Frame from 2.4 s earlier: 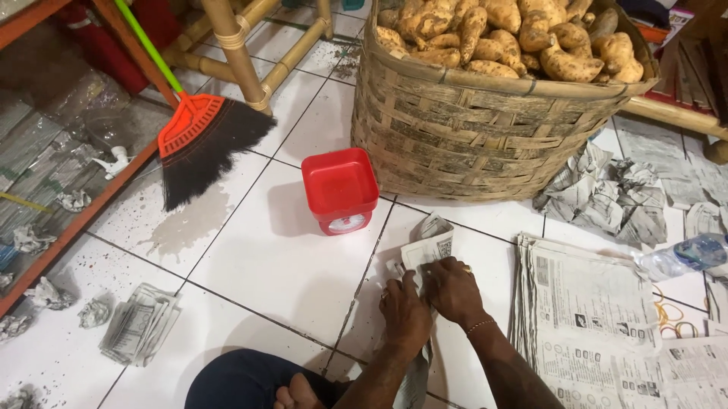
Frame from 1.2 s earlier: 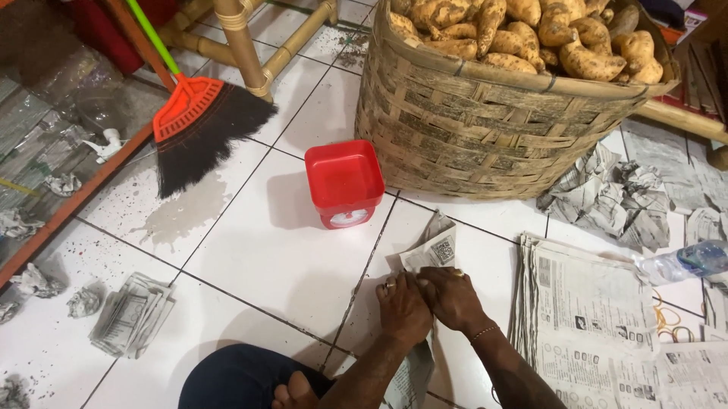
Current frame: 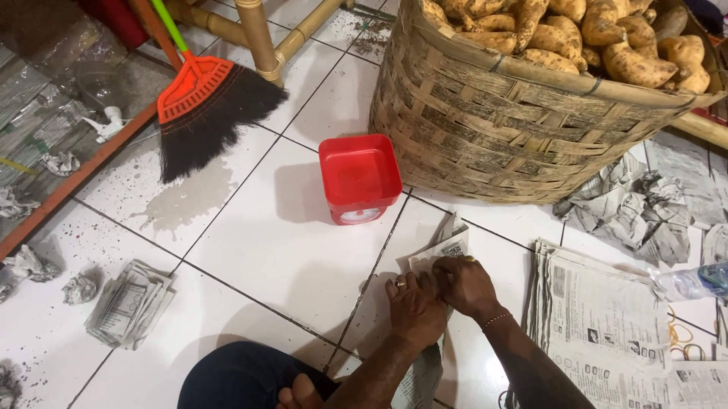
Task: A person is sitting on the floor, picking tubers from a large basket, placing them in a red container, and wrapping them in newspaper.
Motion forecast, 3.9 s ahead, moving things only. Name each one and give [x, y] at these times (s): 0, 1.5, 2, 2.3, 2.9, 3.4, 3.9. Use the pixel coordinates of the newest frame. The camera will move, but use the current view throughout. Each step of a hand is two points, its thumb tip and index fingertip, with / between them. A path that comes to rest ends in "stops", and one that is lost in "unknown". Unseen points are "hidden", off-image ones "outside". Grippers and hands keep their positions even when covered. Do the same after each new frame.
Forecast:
left hand: [442, 297]/[425, 284] [443, 294]/[423, 282] [445, 296]/[421, 280] [445, 296]/[430, 273] [442, 298]/[430, 282] [440, 305]/[425, 266] [443, 309]/[439, 282]
right hand: [438, 275]/[438, 273] [467, 284]/[457, 266] [455, 283]/[445, 264] [453, 284]/[442, 266] [462, 259]/[466, 251] [450, 316]/[458, 296] [455, 312]/[449, 300]

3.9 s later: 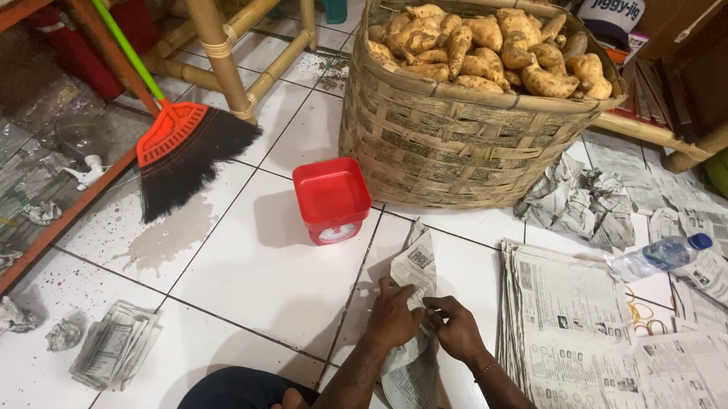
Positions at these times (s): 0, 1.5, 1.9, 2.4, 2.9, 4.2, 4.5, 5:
newspaper-wrapped parcel: [412, 312] [412, 310] [413, 310] [415, 326] [417, 326] [420, 340] [416, 339] [417, 334]
left hand: [420, 313]/[414, 289] [422, 313]/[411, 294] [421, 314]/[411, 292] [424, 314]/[409, 290] [423, 315]/[394, 273] [428, 314]/[421, 303] [426, 318]/[420, 309] [417, 325]/[415, 306]
right hand: [430, 315]/[424, 305] [411, 268]/[426, 271] [416, 256]/[428, 266] [422, 286]/[417, 280] [428, 308]/[416, 299] [432, 356]/[433, 351] [408, 381]/[413, 371] [408, 377]/[395, 357]

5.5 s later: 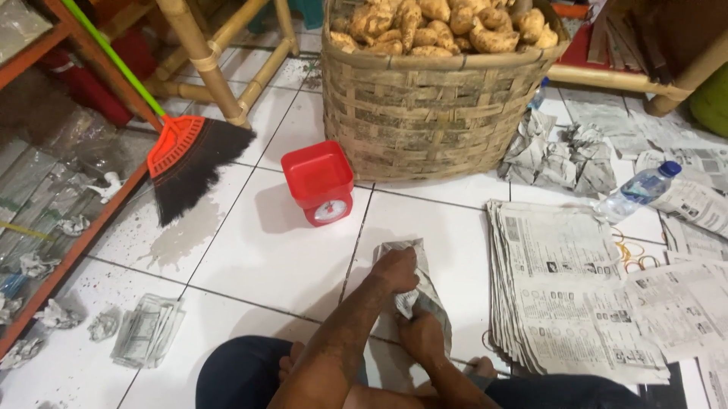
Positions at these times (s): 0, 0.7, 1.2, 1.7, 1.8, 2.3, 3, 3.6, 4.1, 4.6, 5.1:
left hand: [411, 279]/[411, 265] [414, 301]/[413, 268] [414, 294]/[412, 265] [410, 288]/[411, 265] [409, 289]/[412, 265] [413, 289]/[413, 263] [410, 286]/[411, 263] stops
right hand: [403, 321]/[411, 322] [433, 319]/[434, 319] [393, 331]/[397, 316] [402, 329]/[418, 306] [404, 326]/[421, 308] [402, 337]/[408, 316] [436, 321]/[461, 294] [429, 314]/[436, 300] [433, 313]/[434, 314] [433, 301]/[443, 296] [435, 295]/[435, 292]

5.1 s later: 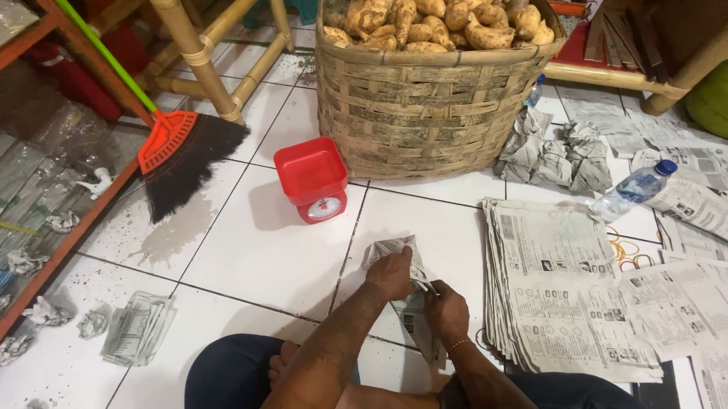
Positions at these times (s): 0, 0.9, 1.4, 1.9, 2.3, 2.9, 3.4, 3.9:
newspaper-wrapped parcel: [407, 293] [403, 290] [402, 289] [401, 291] [400, 287] [399, 281] [396, 268] [394, 267]
left hand: [403, 281]/[404, 261] [410, 290]/[404, 262] [407, 286]/[403, 261] [404, 286]/[403, 261] [407, 286]/[403, 264] [410, 287]/[403, 265] [392, 291]/[400, 269] [400, 301]/[401, 273]
right hand: [429, 293]/[429, 290] [405, 327]/[408, 317] [413, 361]/[419, 359] [428, 347]/[425, 342] [422, 334]/[422, 331] [420, 327]/[414, 320] [413, 289]/[410, 289] [411, 281]/[410, 275]

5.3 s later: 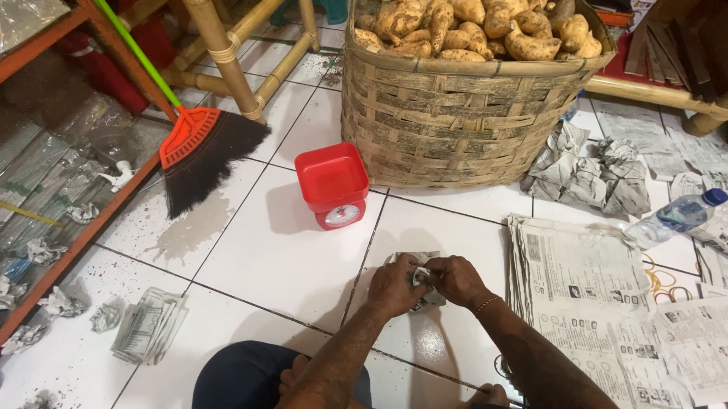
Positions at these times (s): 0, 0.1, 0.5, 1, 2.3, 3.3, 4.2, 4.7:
newspaper-wrapped parcel: [416, 281] [417, 281] [416, 281] [412, 284] [432, 324] [431, 320] [421, 317] [436, 312]
yellow rubber band: hidden hidden hidden hidden hidden hidden [661, 290] [662, 267]
left hand: [422, 289]/[414, 268] [423, 288]/[414, 268] [427, 290]/[415, 269] [432, 286]/[384, 267] [442, 344]/[435, 324] [435, 332]/[437, 318] [425, 332]/[426, 322] [443, 328]/[444, 315]
right hand: [429, 279]/[425, 277] [428, 279]/[424, 276] [423, 283]/[445, 255] [424, 286]/[432, 271] [443, 313]/[446, 318] [467, 298]/[457, 308] [673, 294]/[676, 299] [672, 279]/[686, 279]

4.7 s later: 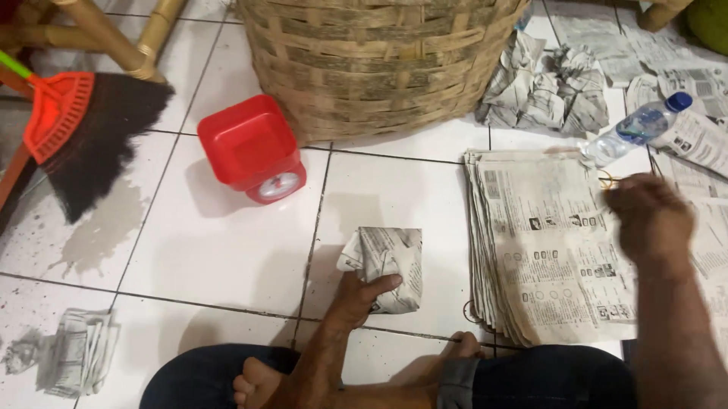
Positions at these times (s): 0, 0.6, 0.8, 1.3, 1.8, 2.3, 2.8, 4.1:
newspaper-wrapped parcel: [384, 267] [387, 281] [386, 282] [393, 284] [402, 297] [395, 285] [377, 274] [390, 310]
yellow rubber band: [609, 181] [430, 253] hidden hidden hidden hidden [417, 274] hidden
left hand: [393, 283]/[394, 268] [384, 304]/[392, 274] [380, 305]/[389, 272] [388, 306]/[397, 282] [393, 325]/[403, 283] [384, 306]/[396, 282] [371, 279]/[381, 262] [397, 329]/[397, 301]
right hand: [617, 192]/[631, 190] [434, 256]/[425, 241] [423, 269]/[414, 259] [411, 279]/[411, 264] [425, 253]/[418, 246] [439, 254]/[412, 231] [413, 302]/[394, 242] [379, 288]/[367, 254]

